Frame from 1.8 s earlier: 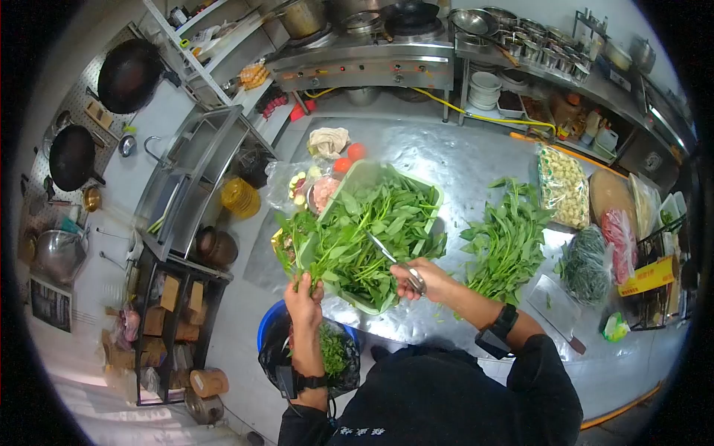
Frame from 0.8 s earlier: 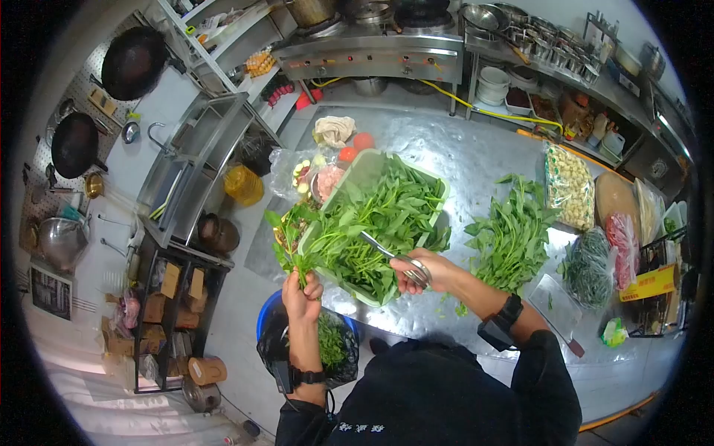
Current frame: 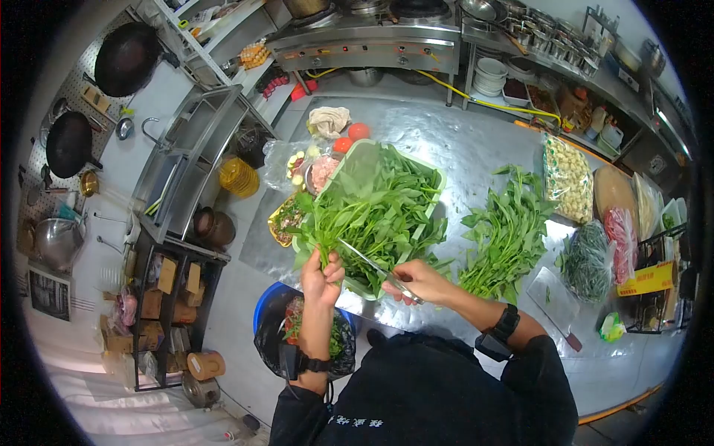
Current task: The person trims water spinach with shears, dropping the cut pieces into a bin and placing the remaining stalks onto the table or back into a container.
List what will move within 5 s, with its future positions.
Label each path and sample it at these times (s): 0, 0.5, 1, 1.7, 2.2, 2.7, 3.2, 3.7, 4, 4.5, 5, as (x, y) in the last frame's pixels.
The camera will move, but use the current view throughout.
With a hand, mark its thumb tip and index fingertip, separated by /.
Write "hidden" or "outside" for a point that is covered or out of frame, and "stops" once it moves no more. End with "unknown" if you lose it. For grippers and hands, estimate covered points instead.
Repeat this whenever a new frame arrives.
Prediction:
metal kitchen shears: (384, 274) (388, 272) (401, 268) (391, 267) (395, 265) (405, 224) (398, 190) (421, 191) (422, 191) (415, 193) (406, 272)
bunch of water spinach: (325, 234) (330, 231) (312, 230) (322, 241) (326, 240) (317, 238) (319, 253) (317, 246) (325, 245) (326, 247) (312, 237)
left hand: (314, 248)/(324, 245) (323, 244)/(331, 242) (321, 245)/(321, 244) (336, 259)/(331, 252) (339, 260)/(335, 250) (321, 262)/(321, 256) (322, 277)/(325, 269) (316, 260)/(320, 256) (322, 254)/(326, 251) (324, 257)/(328, 252) (310, 246)/(318, 246)
right hand: (382, 285)/(395, 294) (387, 282)/(397, 291) (399, 281)/(408, 289) (392, 282)/(402, 289) (396, 279)/(408, 286) (393, 237)/(396, 244) (375, 213)/(386, 207) (399, 208)/(409, 203) (397, 206)/(405, 200) (392, 204)/(399, 202) (404, 279)/(414, 289)

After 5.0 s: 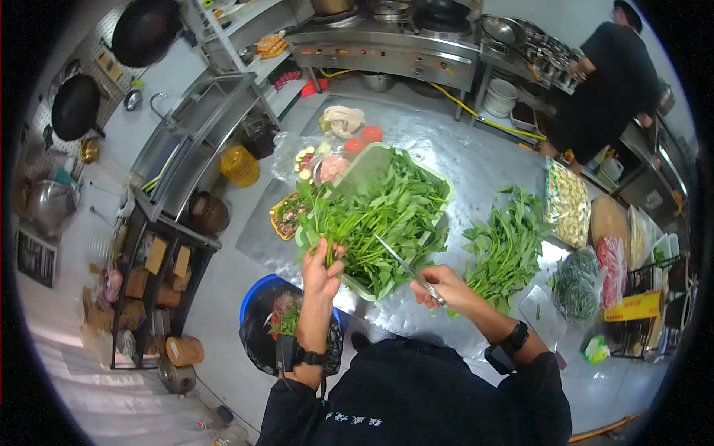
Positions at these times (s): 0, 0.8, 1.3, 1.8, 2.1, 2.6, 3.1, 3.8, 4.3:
metal kitchen shears: (414, 274) (420, 258) (403, 272) (405, 267) (403, 268) (404, 259) (398, 247) (430, 321) (473, 310)
bunch of water spinach: (324, 231) (328, 230) (337, 244) (335, 239) (334, 239) (332, 236) (247, 327) hidden hidden
left hand: (320, 240)/(328, 241) (333, 246)/(335, 240) (356, 261)/(358, 255) (349, 252)/(353, 248) (346, 249)/(350, 246) (347, 245)/(351, 242) (258, 328)/(259, 323) (345, 297)/(347, 290) (304, 341)/(301, 331)
right hand: (412, 281)/(420, 292) (416, 269)/(423, 281) (404, 287)/(420, 289) (405, 280)/(415, 288) (406, 284)/(419, 285) (403, 264)/(415, 271) (395, 259)/(399, 268) (423, 325)/(423, 336) (467, 317)/(463, 325)

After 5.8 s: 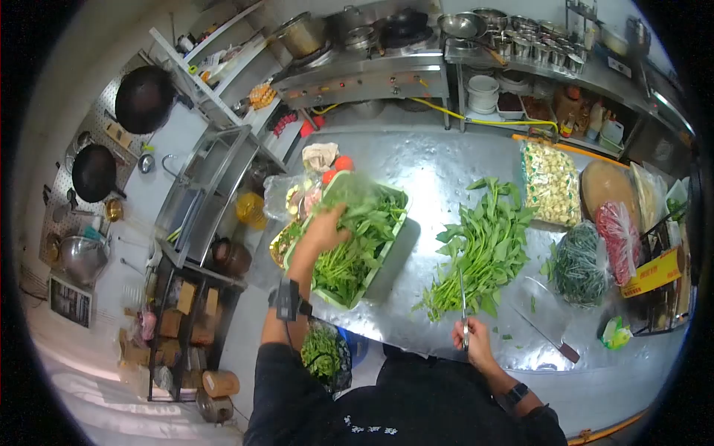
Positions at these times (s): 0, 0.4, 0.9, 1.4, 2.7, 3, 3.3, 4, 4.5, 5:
metal kitchen shears: (463, 313) (460, 317) (465, 316) (497, 323) (486, 304) (486, 303) (481, 292) (499, 297) (456, 281) (457, 277)
bunch of water spinach: hidden hidden hidden hidden hidden hidden hidden (448, 262) (441, 286) (420, 280)
left hand: (345, 230)/(343, 205) (364, 244)/(358, 214) (372, 238)/(362, 216) (384, 230)/(380, 223) (464, 292)/(455, 264) (452, 273)/(446, 269) (454, 264)/(455, 263) (437, 290)/(446, 286) (441, 310)/(445, 302) (419, 303)/(419, 294)
right hand: (459, 323)/(457, 331) (453, 326)/(453, 331) (458, 323)/(456, 330) (489, 330)/(486, 337) (481, 312)/(489, 326) (489, 315)/(498, 318) (485, 305)/(492, 307) (495, 318)/(503, 316) (449, 298)/(460, 293) (449, 294)/(455, 289)

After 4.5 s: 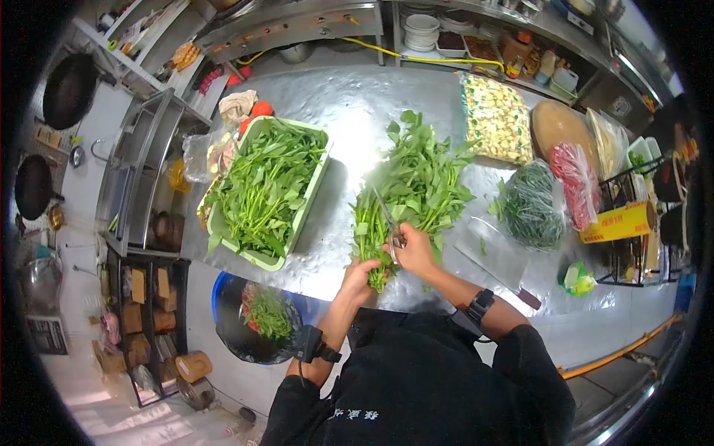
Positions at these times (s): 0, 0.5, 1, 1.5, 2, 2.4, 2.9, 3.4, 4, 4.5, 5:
metal kitchen shears: (390, 226) (391, 223) (347, 244) (261, 280) (231, 289) (214, 299) (215, 305) (241, 294) (269, 275) (291, 265) (376, 229)
bunch of water spinach: (373, 234) (351, 229) (341, 232) stops
left hand: (377, 261)/(381, 251) (352, 255)/(351, 244) (334, 276)/(333, 267) (238, 324)/(238, 317) (242, 334)/(239, 334) (220, 331)/(219, 325) (222, 337)/(222, 327) (242, 337)/(248, 341) (241, 342)/(240, 337) (240, 343)/(251, 351) (277, 327)/(276, 328)
right hand: (385, 246)/(397, 240) (383, 243)/(390, 236) (340, 271)/(345, 261) (262, 304)/(266, 298) (234, 310)/(234, 304) (217, 323)/(219, 310) (223, 325)/(220, 312) (242, 311)/(238, 301) (271, 299)/(272, 292) (287, 288)/(290, 281) (359, 251)/(367, 247)

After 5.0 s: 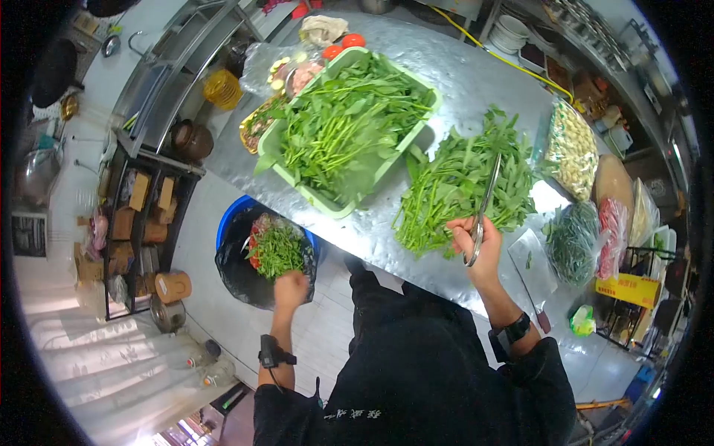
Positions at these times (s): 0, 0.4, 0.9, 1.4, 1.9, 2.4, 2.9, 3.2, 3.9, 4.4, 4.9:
metal kitchen shears: (482, 214) (492, 245) (466, 241) (464, 235) (463, 234) (472, 238) (451, 206) (378, 204) (335, 208) (336, 184) (381, 165)
bunch of water spinach: (418, 206) (418, 206) (424, 184) (427, 180) (426, 173) (435, 150) (314, 88) (280, 101) (272, 105) (288, 90) (288, 94)
left hand: (304, 278)/(301, 279) (411, 224)/(396, 205) (411, 205)/(409, 198) (418, 213)/(413, 200) (417, 216)/(413, 205) (408, 186)/(409, 188) (298, 152)/(302, 147) (266, 161)/(271, 152) (269, 155)/(265, 136) (291, 145)/(283, 123) (270, 140)/(270, 135)
right hand: (458, 229)/(465, 228) (475, 261)/(478, 257) (469, 263)/(475, 259) (467, 256)/(472, 256) (461, 254)/(472, 255) (464, 255)/(475, 255) (444, 233)/(447, 235) (374, 220)/(379, 233) (328, 225)/(344, 231) (333, 196)/(340, 215) (378, 183)/(380, 195)

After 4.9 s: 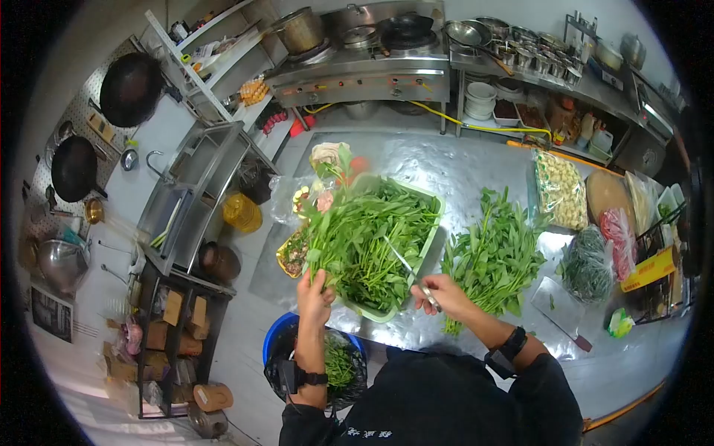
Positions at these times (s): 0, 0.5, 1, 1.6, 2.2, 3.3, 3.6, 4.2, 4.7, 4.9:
metal kitchen shears: (413, 274) (406, 260) (404, 263) (417, 280) (416, 283) (379, 303) (382, 301) (395, 288) (395, 277) (397, 277)
bunch of water spinach: (329, 232) (320, 245) (331, 253) (337, 250) (324, 247) (323, 257) (328, 255) stops
left hand: (322, 271)/(321, 267) (297, 287)/(303, 288) (307, 295)/(311, 292) (320, 285)/(324, 283) (312, 280)/(317, 281) (320, 281)/(326, 281) (325, 280)/(330, 280) stops
right hand: (414, 288)/(416, 297) (404, 270)/(413, 280) (398, 271)/(409, 281) (412, 288)/(419, 297) (414, 290)/(418, 300) (376, 312)/(391, 319) (378, 308)/(392, 317) (391, 296)/(400, 306) (392, 287)/(401, 297) (394, 285)/(402, 296)

